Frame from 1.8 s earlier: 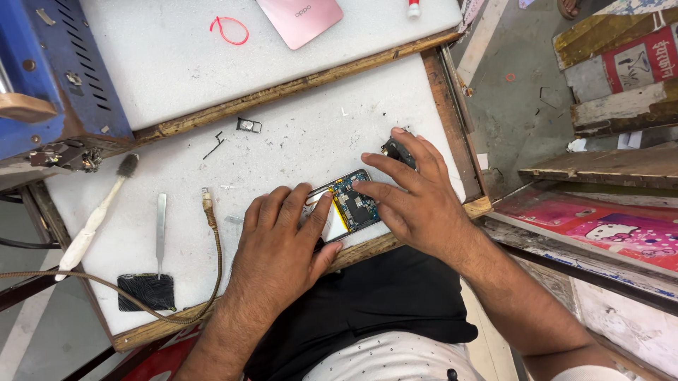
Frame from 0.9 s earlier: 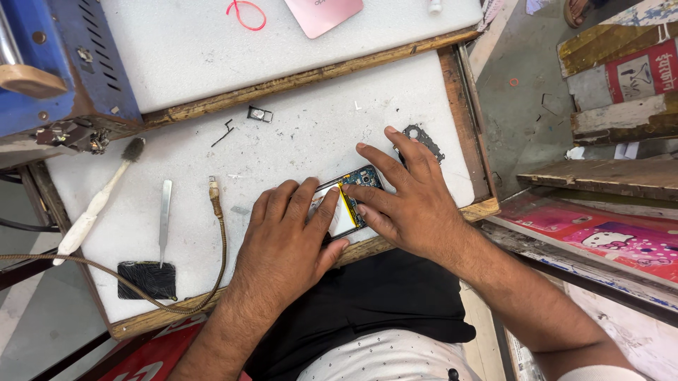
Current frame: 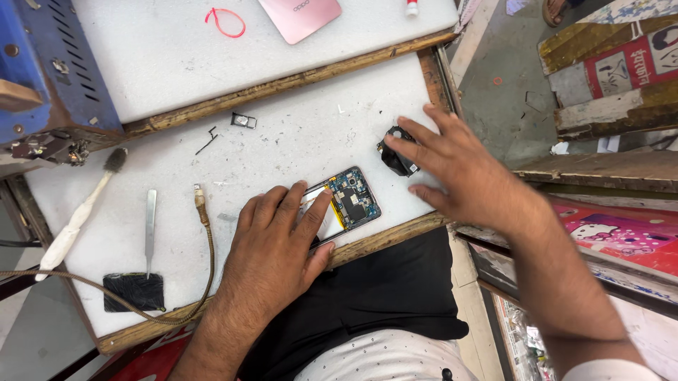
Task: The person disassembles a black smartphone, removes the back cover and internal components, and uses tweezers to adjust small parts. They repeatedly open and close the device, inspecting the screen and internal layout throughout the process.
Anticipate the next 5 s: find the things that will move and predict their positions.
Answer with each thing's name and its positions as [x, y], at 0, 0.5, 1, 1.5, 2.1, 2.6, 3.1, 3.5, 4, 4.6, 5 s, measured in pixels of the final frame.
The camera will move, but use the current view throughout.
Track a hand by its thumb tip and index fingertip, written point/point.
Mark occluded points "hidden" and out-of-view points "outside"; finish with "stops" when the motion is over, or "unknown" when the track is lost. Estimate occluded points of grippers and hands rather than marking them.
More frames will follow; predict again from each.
black motherboard cover: [398, 152] [405, 171] [348, 199] [332, 193] [338, 195] [349, 192] [349, 193] [350, 200] [353, 201] stops
pink phone frame: [333, 210] [316, 205] [314, 204] [310, 203] [322, 206] [323, 207] [325, 207] [337, 213] [341, 215] [336, 216] [341, 208]
left hand: [331, 250]/[324, 196] [321, 233]/[306, 167] [316, 231]/[301, 162] [317, 234]/[299, 166] [336, 216]/[318, 200] [338, 205]/[325, 208] [338, 194]/[342, 171] [343, 216]/[349, 188] [341, 225]/[345, 191] [349, 187]/[339, 170] [349, 200]/[351, 176]
right hand: [407, 194]/[385, 140] [416, 203]/[405, 149] [360, 236]/[348, 193] [360, 238]/[348, 194] [352, 232]/[344, 187] [353, 232]/[347, 184] [365, 216]/[354, 180] [367, 212]/[356, 182] [365, 214]/[353, 182] [357, 220]/[357, 186] [356, 217]/[358, 189]

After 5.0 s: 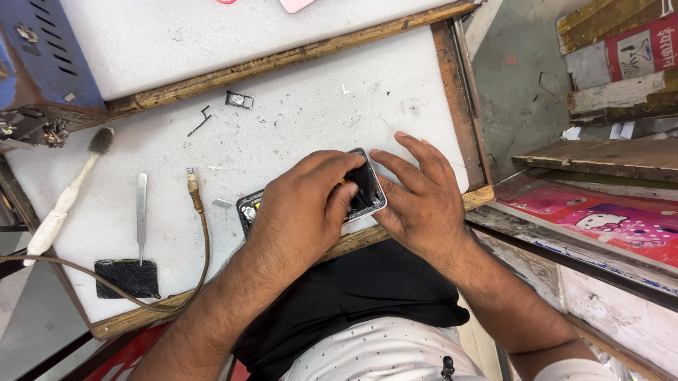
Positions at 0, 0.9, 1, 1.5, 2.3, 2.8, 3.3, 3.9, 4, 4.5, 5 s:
opened smartphone body: [347, 210] [347, 210] [347, 210] [347, 210] [347, 210] [347, 210] [293, 216] stops
pink phone frame: [345, 196] [372, 184] [369, 186] [339, 198] [316, 200] [309, 205] stops
left hand: [355, 188]/[358, 161] [353, 184]/[347, 174] [353, 190]/[349, 166] [333, 190]/[337, 171] [319, 216]/[326, 191] [280, 234]/[249, 192] [287, 258]/[264, 196] [281, 195]/[279, 181] [284, 193]/[279, 180] [278, 186]/[275, 168] [305, 206]/[294, 181]
right hand: [361, 205]/[364, 176] [359, 204]/[365, 173] [360, 202]/[364, 173] [352, 225]/[360, 170] [370, 200]/[367, 185] [360, 216]/[360, 171] [360, 212]/[354, 169] [359, 212]/[355, 165] [359, 212]/[355, 164] [359, 214]/[355, 163] [363, 212]/[364, 156]

